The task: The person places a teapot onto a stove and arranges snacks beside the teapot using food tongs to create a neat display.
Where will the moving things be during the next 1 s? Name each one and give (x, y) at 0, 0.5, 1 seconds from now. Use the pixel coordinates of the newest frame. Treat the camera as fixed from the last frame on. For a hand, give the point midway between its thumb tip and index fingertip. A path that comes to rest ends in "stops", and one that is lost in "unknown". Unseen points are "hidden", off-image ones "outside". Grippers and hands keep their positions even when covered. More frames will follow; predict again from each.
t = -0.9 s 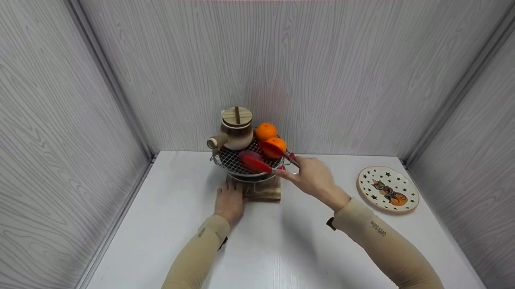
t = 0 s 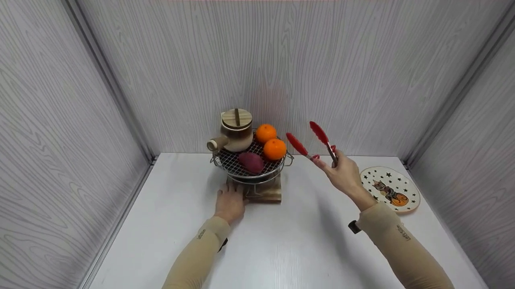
red-tipped food tongs: (323, 153) (336, 175) (335, 187)
right hand: (319, 155) (334, 176) (334, 189)

